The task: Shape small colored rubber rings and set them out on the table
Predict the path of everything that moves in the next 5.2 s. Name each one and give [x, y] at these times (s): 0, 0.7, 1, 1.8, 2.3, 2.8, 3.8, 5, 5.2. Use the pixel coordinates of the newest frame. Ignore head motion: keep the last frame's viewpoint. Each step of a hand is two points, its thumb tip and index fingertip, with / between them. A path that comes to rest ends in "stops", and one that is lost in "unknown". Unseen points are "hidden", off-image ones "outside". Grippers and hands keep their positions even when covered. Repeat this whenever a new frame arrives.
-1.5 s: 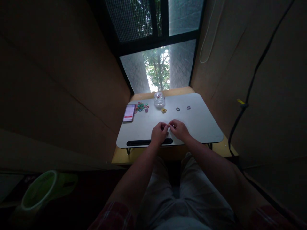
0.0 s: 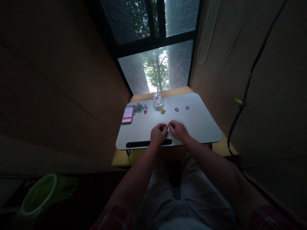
small yellow rubber ring: [168, 125] [168, 125] [168, 126] [168, 126] [168, 126] [168, 125] [160, 108] [165, 112] [165, 112]
left hand: [167, 127]/[167, 126] [167, 127]/[167, 128] [167, 127]/[166, 127] [167, 127]/[167, 128] [166, 126]/[166, 129] [166, 126]/[165, 128] [159, 109]/[158, 109] [155, 123]/[154, 120] [152, 123]/[150, 119]

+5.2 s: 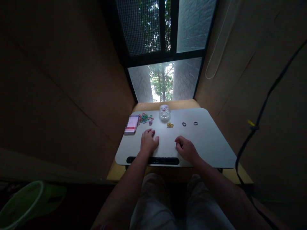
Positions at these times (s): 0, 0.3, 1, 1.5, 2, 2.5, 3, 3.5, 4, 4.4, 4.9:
small orange rubber ring: hidden hidden hidden hidden hidden [140, 119] [170, 134] [175, 139] stops
left hand: [157, 136]/[155, 131] [154, 130]/[149, 124] [148, 126]/[144, 121] [148, 132]/[146, 126] [146, 125]/[145, 121] [143, 121]/[141, 120] [171, 136]/[168, 132] [174, 140]/[174, 137] [175, 142]/[175, 138] [176, 139]/[174, 137] [173, 139]/[175, 137]
right hand: [178, 144]/[175, 142] [178, 143]/[175, 142] [178, 143]/[175, 142] [178, 144]/[175, 143] [178, 144]/[175, 142] [178, 144]/[175, 143] [177, 142]/[176, 136] [176, 142]/[174, 140] stops

